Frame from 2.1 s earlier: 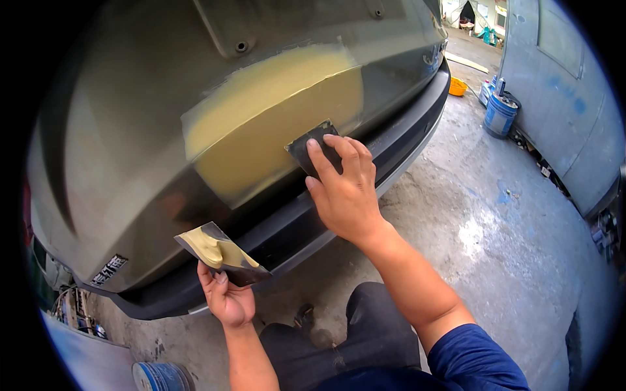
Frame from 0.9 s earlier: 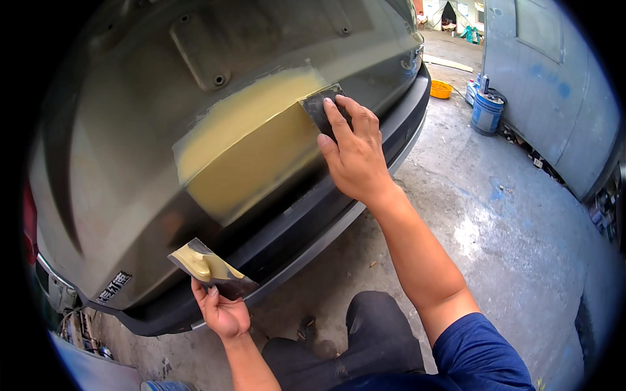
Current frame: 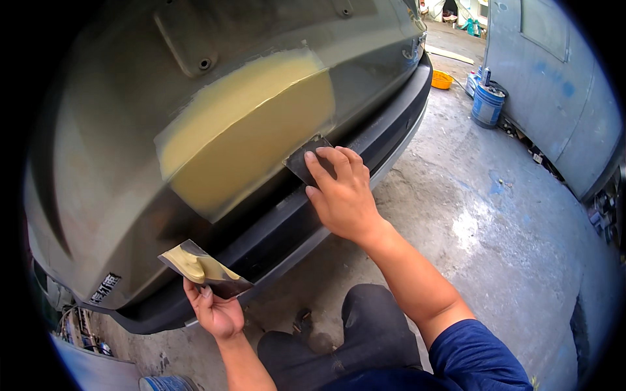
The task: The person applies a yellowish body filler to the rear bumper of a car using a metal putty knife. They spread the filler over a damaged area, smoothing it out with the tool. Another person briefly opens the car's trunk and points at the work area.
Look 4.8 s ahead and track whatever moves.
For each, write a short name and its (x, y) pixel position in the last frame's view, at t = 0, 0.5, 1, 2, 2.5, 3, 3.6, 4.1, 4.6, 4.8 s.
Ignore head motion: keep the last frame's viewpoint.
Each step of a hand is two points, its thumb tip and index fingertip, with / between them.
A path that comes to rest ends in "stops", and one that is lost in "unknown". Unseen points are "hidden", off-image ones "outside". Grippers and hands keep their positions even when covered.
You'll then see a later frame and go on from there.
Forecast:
wide metal putty blade with yellow filler: (204, 269) (205, 267) (206, 269) (206, 267) (235, 260) (227, 293) (177, 313) (155, 260) (156, 298) (151, 298)
small dark metal putty spreader: (312, 161) (342, 94) (322, 139) (345, 154) (310, 250) (359, 98) (321, 107) (245, 272) (342, 98) (301, 130)
left hand: (206, 293)/(187, 266) (207, 292)/(188, 266) (208, 293)/(189, 267) (208, 290)/(189, 266) (237, 301)/(211, 261) (217, 326)/(204, 276) (160, 344)/(156, 291) (131, 291)/(137, 243) (137, 326)/(136, 277) (132, 325)/(131, 277)
right hand: (315, 190)/(311, 158) (341, 119)/(346, 86) (325, 168)/(321, 134) (355, 175)/(349, 149) (327, 281)/(311, 259) (352, 118)/(363, 97) (307, 137)/(320, 106) (265, 326)/(247, 275) (326, 107)/(346, 103) (281, 146)/(306, 131)

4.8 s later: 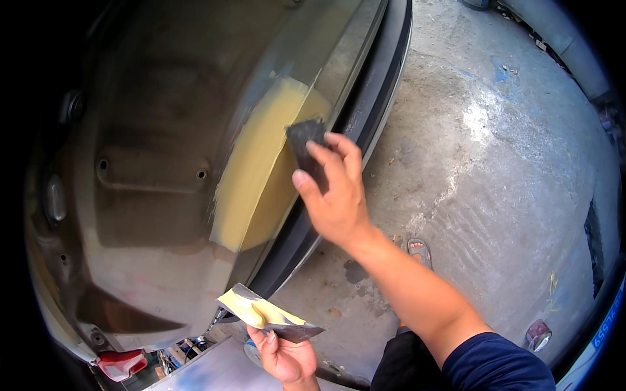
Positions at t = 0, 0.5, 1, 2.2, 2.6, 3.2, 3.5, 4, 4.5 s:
wide metal putty blade with yellow filler: (269, 314) (256, 312) (281, 383) outside outside outside outside outside (163, 386)
small dark metal putty spreader: (310, 151) (315, 319) outside hidden outside outside outside outside hidden
left hand: (272, 338)/(247, 310) (265, 339)/(240, 308) outside/(259, 362) outside outside outside outside outside outside/(152, 379)
right hand: (302, 176)/(315, 147) (337, 347)/(315, 327) outside/(376, 387) unknown

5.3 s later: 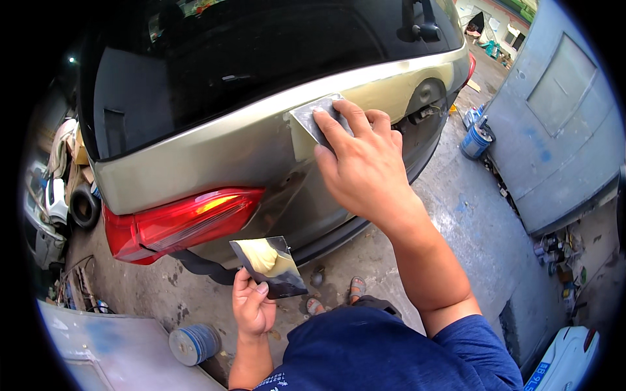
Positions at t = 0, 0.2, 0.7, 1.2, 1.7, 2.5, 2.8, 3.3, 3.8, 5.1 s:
wide metal putty blade with yellow filler: (269, 267) (268, 267) (265, 264) (262, 262) (263, 260) (264, 261) (262, 261) (259, 260) (276, 224) hidden
small dark metal putty spreader: (321, 120) (319, 119) (320, 133) (326, 161) (333, 153) (313, 122) (312, 139) (319, 171) (344, 214) (349, 105)
left hand: (263, 289)/(253, 261) (262, 288)/(252, 260) (259, 286)/(251, 257) (256, 285)/(247, 256) (256, 282)/(248, 253) (257, 282)/(249, 253) (256, 282)/(248, 254) (252, 282)/(242, 253) (278, 261)/(259, 219) unknown
right hand: (328, 150)/(326, 115) (324, 150)/(324, 115) (328, 168)/(321, 132) (328, 192)/(322, 162) (334, 190)/(331, 156) (322, 155)/(317, 119) (321, 177)/(312, 141) (320, 200)/(315, 171) (345, 250)/(341, 219) (355, 133)/(352, 103)

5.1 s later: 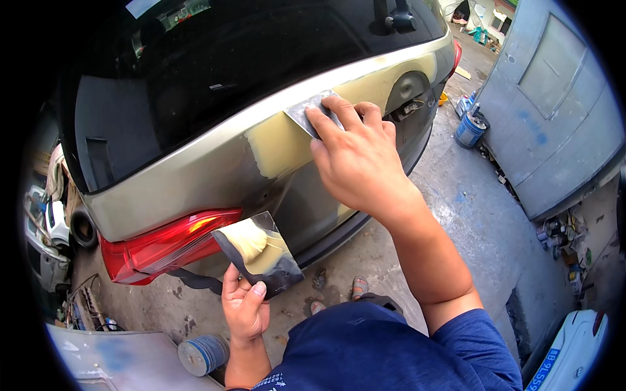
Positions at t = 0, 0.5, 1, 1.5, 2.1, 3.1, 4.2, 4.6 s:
wide metal putty blade with yellow filler: hidden (255, 251) (251, 247) (247, 237) (238, 252) hidden (250, 250) (298, 249)
small dark metal putty spreader: (315, 114) (317, 139) (322, 167) (321, 203) (302, 126) (345, 118) (308, 252) (384, 253)
right hand: (325, 143)/(319, 112) (323, 174)/(315, 140) (323, 197)/(318, 168) (337, 236)/(327, 207) (303, 157)/(304, 118) (340, 148)/(344, 112) (320, 281)/(307, 258) (387, 274)/(381, 252)

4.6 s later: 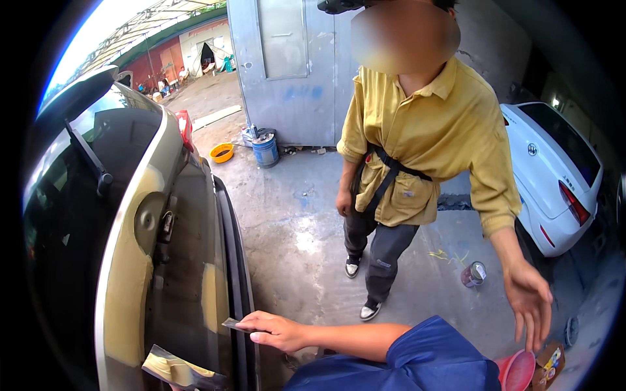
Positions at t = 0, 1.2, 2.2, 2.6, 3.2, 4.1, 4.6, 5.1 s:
wide metal putty blade with yellow filler: (184, 371) (195, 374) (194, 377) (191, 377) (194, 374) outside outside outside
small dark metal putty spreader: (240, 326) (247, 322) (240, 328) (239, 330) (243, 329) (284, 347) outside outside
left hand: (198, 390)/(169, 369) outside/(183, 375) outside/(182, 377) outside/(177, 377) outside/(180, 373) outside outside outside
right hand: (255, 337)/(240, 325) (262, 328)/(253, 322) (256, 333)/(247, 328) (254, 336)/(246, 330) (259, 337)/(250, 329) (296, 351)/(279, 345) outside outside

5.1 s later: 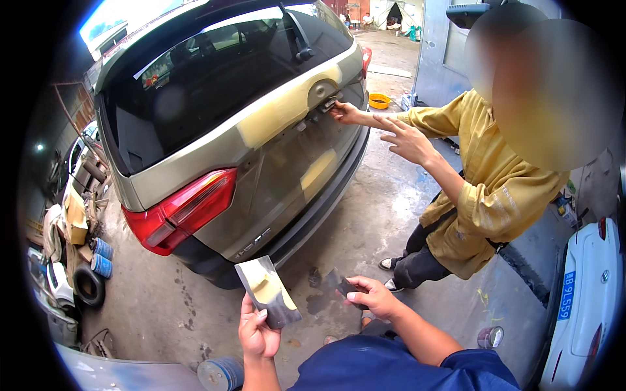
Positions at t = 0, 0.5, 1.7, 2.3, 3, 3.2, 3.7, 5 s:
wide metal putty blade with yellow filler: (268, 291) (297, 272) (292, 262) (308, 279) (233, 266) (223, 287) outside (238, 382)
small dark metal putty spreader: (343, 286) (360, 275) (331, 259) (319, 244) (310, 268) (328, 291) (417, 363) (350, 387)
left hand: (265, 314)/(255, 284) (289, 292)/(284, 261) (298, 282)/(299, 263) (290, 289)/(289, 264) (239, 296)/(222, 277) (222, 311)/(206, 285) outside/(219, 385) outside/(224, 374)
right hand: (349, 295)/(342, 284) (366, 273)/(352, 270) (338, 254)/(330, 241) (346, 255)/(323, 244) (320, 291)/(310, 272) (353, 312)/(337, 288) (442, 362)/(433, 357) outside/(345, 377)

